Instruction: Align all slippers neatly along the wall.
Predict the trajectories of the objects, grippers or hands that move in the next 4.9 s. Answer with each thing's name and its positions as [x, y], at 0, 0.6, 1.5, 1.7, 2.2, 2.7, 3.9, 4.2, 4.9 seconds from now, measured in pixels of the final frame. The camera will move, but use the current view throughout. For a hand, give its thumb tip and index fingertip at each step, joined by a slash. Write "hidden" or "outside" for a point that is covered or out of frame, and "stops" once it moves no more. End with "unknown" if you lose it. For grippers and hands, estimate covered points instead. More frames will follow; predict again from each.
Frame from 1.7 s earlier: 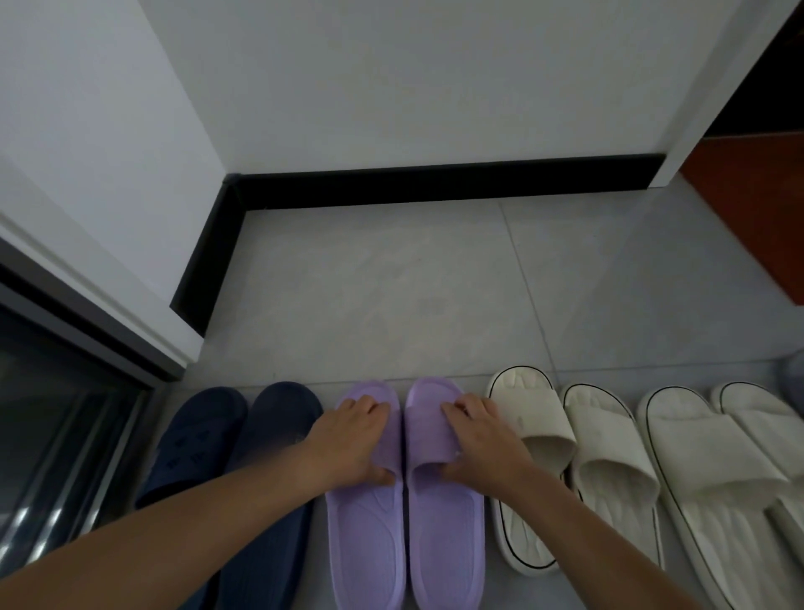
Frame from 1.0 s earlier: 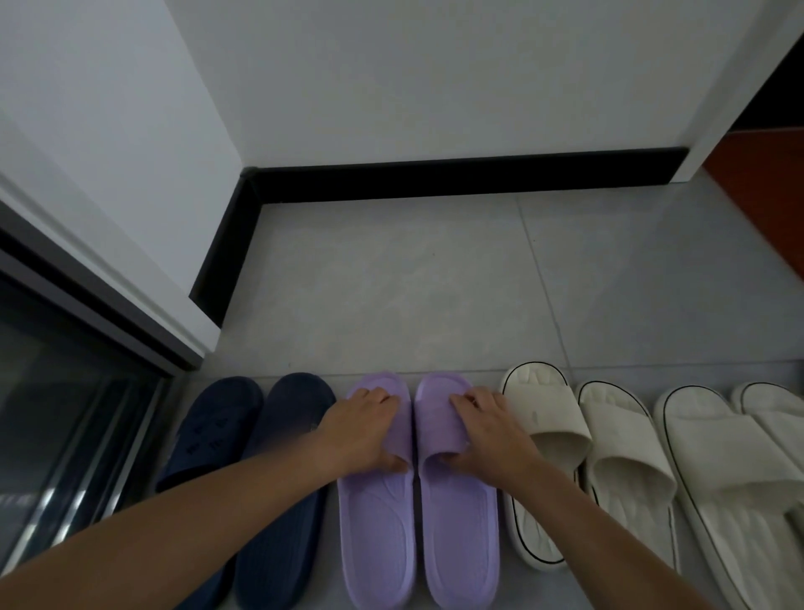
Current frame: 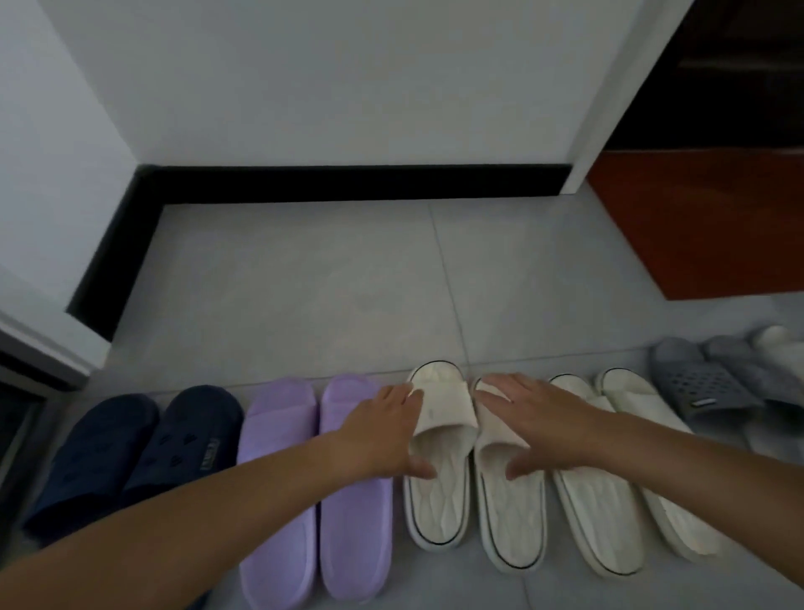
white slipper with black trim: [509, 474] [508, 472] [505, 458] stops
white slipper with black trim: [593, 478] [593, 478] [593, 478] [593, 478] [593, 478] [593, 478] [586, 457] [581, 445] [601, 443]
white slipper with black trim: [657, 459] [657, 459] [657, 459] [657, 459] [657, 459] [657, 459] [665, 461] [651, 446] [676, 431]
left hand: [434, 469]/[419, 389] [436, 436]/[436, 384] [434, 439]/[426, 395] [433, 440]/[425, 393] [440, 446]/[425, 384] [440, 464]/[427, 382] [638, 537]/[603, 431] [624, 506]/[591, 410] [654, 478]/[621, 429]
right hand: [498, 469]/[472, 384] [502, 447]/[491, 389] [505, 427]/[481, 376] [506, 425]/[481, 377] [494, 435]/[484, 376] [503, 453]/[497, 388] [648, 476]/[613, 385] [631, 457]/[599, 369] [662, 448]/[651, 435]

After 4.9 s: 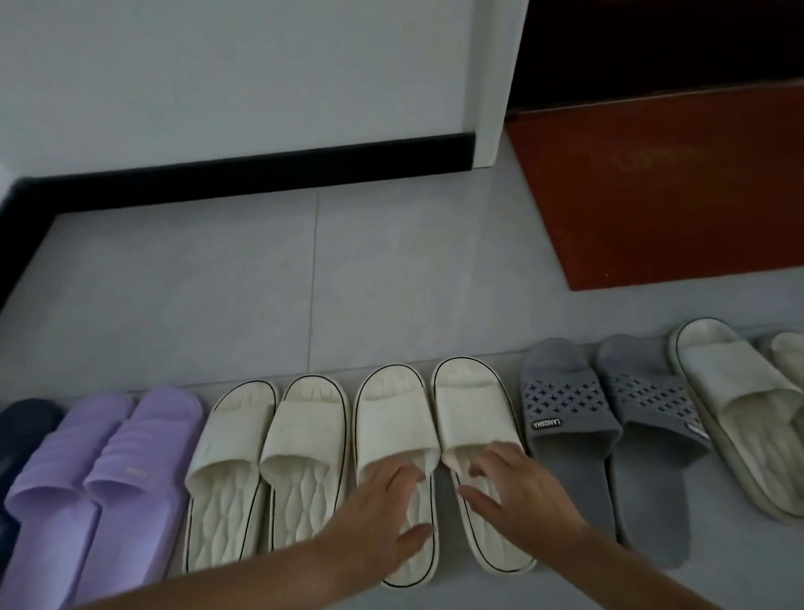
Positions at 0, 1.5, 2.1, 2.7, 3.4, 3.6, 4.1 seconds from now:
left hand: [435, 520]/[428, 455] [435, 579]/[419, 447] [530, 589]/[515, 482] [594, 516]/[587, 455] [594, 563]/[600, 441] [595, 569]/[601, 449] [649, 510]/[625, 449]
right hand: [456, 484]/[464, 464] [471, 559]/[453, 449] [585, 596]/[563, 516] [653, 573]/[619, 452] [698, 515]/[651, 504] [700, 554]/[654, 510] [699, 485]/[703, 439]

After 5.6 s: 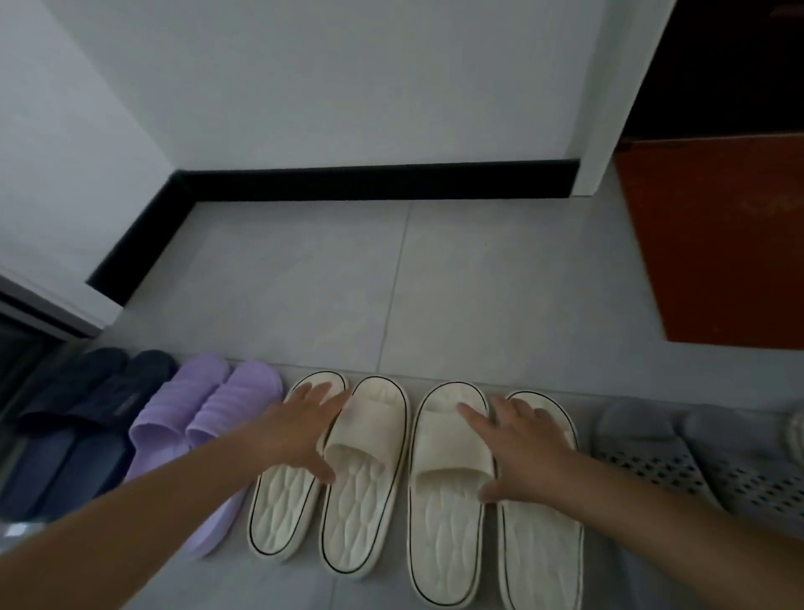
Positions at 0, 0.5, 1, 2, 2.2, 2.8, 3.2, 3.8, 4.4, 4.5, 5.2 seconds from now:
white slipper with black trim: [540, 506] [534, 504] [531, 506] [657, 515] [657, 515] [657, 515] [657, 515] [657, 515] hidden hidden hidden
left hand: [334, 480]/[348, 386] [338, 459]/[352, 390] [384, 474]/[396, 371] outside outside outside outside outside outside outside outside
right hand: [475, 494]/[460, 399] [478, 482]/[465, 403] [499, 491]/[506, 391] outside outside outside outside outside outside outside outside

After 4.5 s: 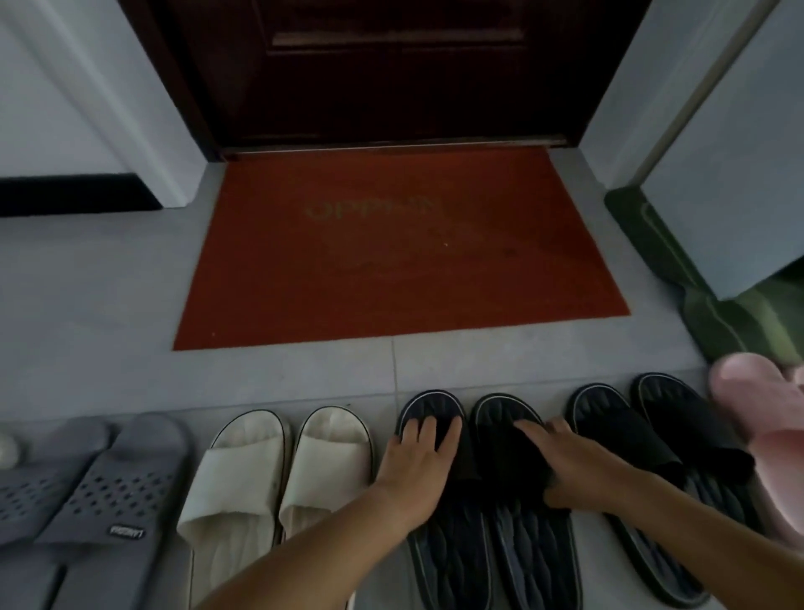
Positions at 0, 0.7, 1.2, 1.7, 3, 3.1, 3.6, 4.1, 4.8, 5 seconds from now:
black slipper with white trim: [443, 506] [433, 515] [429, 512] [431, 510] [431, 492] stops
black slipper with white trim: [525, 506] [521, 510] [512, 510] [509, 504] [513, 486] stops
black slipper with white trim: [634, 491] [634, 491] [634, 491] [634, 491] [634, 491] [634, 491] [617, 499] [601, 496] [601, 484] [601, 484]
black slipper with white trim: [701, 459] [701, 459] [701, 459] [701, 459] [701, 459] [710, 477] [692, 486] [674, 485] stops
left hand: [424, 476]/[456, 410] [414, 481]/[448, 420] [413, 474]/[446, 412] [410, 472]/[442, 408] [578, 527]/[562, 421] [622, 499]/[595, 411] [605, 480]/[593, 406] [584, 473]/[581, 401] [692, 473]/[650, 383] [776, 469]/[727, 384]
right hand: [546, 495]/[514, 414] [536, 494]/[513, 417] [527, 493]/[509, 414] [523, 487]/[502, 411] [672, 488]/[648, 380] [701, 499]/[670, 389] [684, 459]/[648, 399] [665, 459]/[633, 397] [688, 470]/[690, 398] [781, 478]/[785, 409]

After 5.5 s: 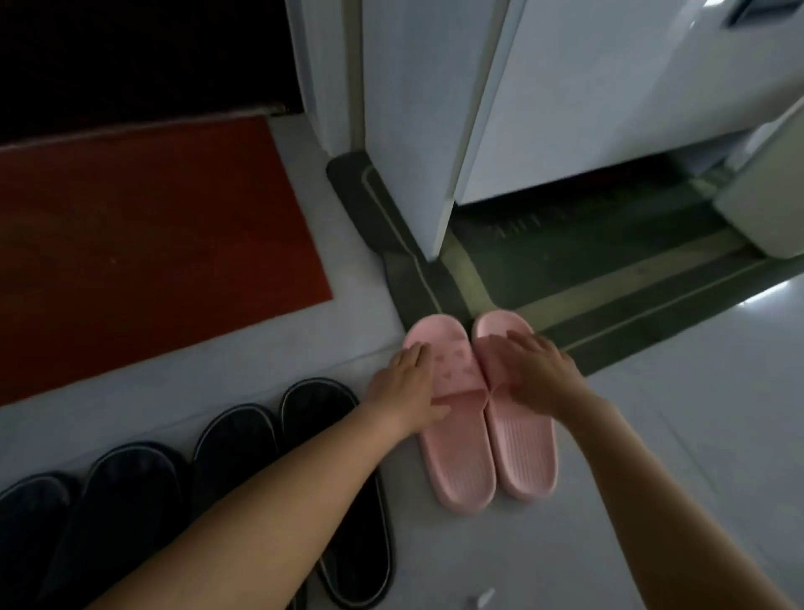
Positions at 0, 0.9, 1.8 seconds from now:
pink slipper: [451, 413] [434, 447] [432, 451]
pink slipper: [516, 404] [495, 419] [495, 421]
left hand: [449, 406]/[427, 337] [425, 439]/[400, 381] [419, 448]/[399, 383]
right hand: [503, 385]/[490, 331] [465, 396]/[456, 346] [469, 394]/[456, 349]

